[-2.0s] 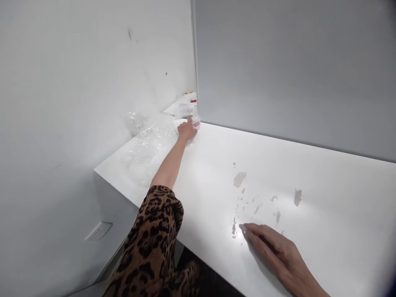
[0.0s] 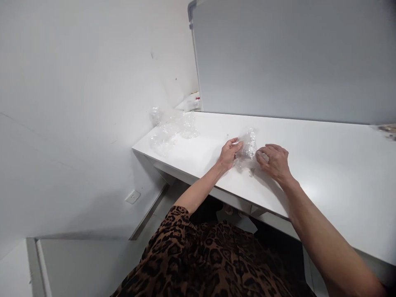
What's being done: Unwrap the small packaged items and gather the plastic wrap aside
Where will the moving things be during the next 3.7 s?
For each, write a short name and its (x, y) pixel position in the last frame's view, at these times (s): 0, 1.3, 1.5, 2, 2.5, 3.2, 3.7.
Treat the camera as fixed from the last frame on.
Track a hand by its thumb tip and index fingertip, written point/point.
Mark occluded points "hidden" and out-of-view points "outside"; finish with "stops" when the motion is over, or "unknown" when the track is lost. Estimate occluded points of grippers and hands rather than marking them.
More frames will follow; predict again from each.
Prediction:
clear plastic wrap sheet: (247, 144) (242, 146) (244, 139) (235, 132) (245, 114) (242, 132) (220, 124)
clear plastic wrap sheet: (261, 158) (253, 166) stops
left hand: (243, 142)/(239, 139) (235, 143)/(238, 140) (234, 141)/(239, 140) (239, 142)/(245, 142) (230, 138)/(241, 136) (219, 141)/(229, 137) (224, 143)/(228, 139)
right hand: (257, 155)/(257, 156) (252, 136)/(256, 141) (263, 124)/(267, 131) (232, 96)/(240, 107) (244, 115)/(249, 105) (245, 154)/(254, 148) (240, 159)/(239, 154)

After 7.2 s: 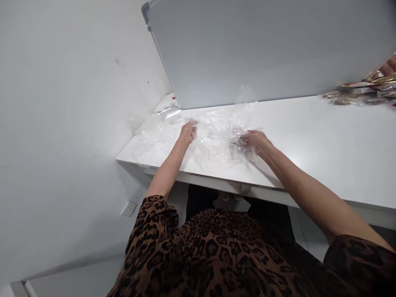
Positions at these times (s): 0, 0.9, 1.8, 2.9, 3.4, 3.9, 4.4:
clear plastic wrap sheet: (220, 134) (231, 141) (207, 124) (241, 92) (143, 119) (151, 131) (151, 131)
brown diamond-shaped item in clear packet: hidden (248, 140) (228, 139) (222, 151) stops
round pink item in clear packet: hidden (247, 133) (229, 132) hidden (225, 133) stops
left hand: (196, 116)/(199, 121) (213, 146)/(211, 143) (189, 109)/(190, 115) (220, 118)/(214, 102) (137, 125)/(135, 120) (142, 140)/(135, 132) (222, 135)/(222, 127)

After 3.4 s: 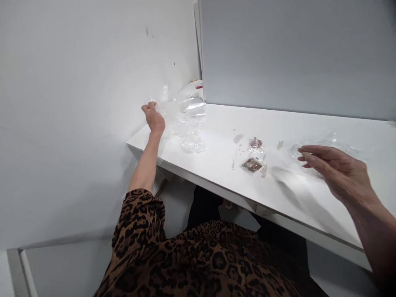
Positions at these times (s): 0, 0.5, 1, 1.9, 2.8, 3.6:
clear plastic wrap sheet: (173, 107) (179, 123) stops
clear plastic wrap sheet: (322, 153) (322, 153) (334, 154) (295, 153) (293, 159) (307, 162)
pink and white card packet: hidden (332, 168) (333, 163) (304, 154) (312, 165) (318, 168)
left hand: (158, 111)/(156, 103) (158, 128)/(152, 117) (264, 146)/(265, 136) (272, 136)/(288, 131) (265, 136)/(282, 131) (257, 131)/(275, 120)
right hand: (303, 156)/(302, 150) (357, 168)/(372, 162) (364, 145)/(369, 154) (326, 193)/(315, 189) (326, 161)/(313, 164) unknown

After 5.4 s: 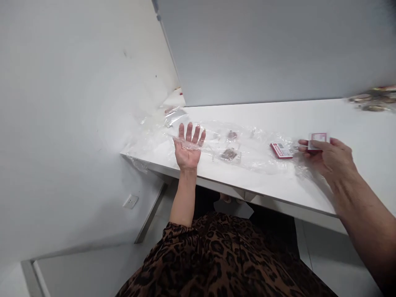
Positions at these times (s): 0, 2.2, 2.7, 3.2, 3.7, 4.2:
clear plastic wrap sheet: (244, 147) hidden (155, 136) (157, 138) (143, 141) (144, 141)
pink and white card packet: (282, 150) outside outside hidden hidden hidden
pink and white card packet: (318, 142) outside hidden hidden hidden hidden
right hand: (303, 143)/(307, 138) outside outside (241, 137)/(241, 131) (230, 133)/(241, 132) (221, 158)/(228, 154)

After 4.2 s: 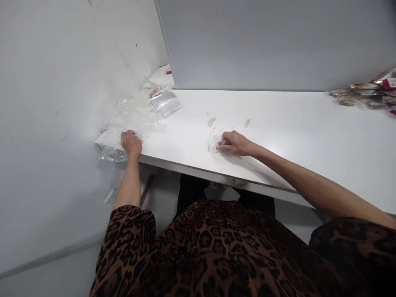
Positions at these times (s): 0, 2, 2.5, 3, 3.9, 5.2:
clear plastic wrap sheet: hidden hidden (185, 149) (168, 154) (181, 161) (152, 75)
clear plastic wrap sheet: (127, 128) (128, 127) (191, 166) (181, 171) (184, 167) (152, 75)
crumpled clear plastic wrap: hidden hidden (170, 137) (152, 140) (179, 159) (152, 75)
left hand: (134, 138)/(136, 133) (137, 138)/(138, 135) (187, 170)/(178, 154) (167, 180)/(168, 170) (167, 161)/(165, 150) (172, 111)/(160, 102)
right hand: (218, 148)/(226, 144) (271, 138)/(269, 133) (192, 163)/(187, 160) unknown

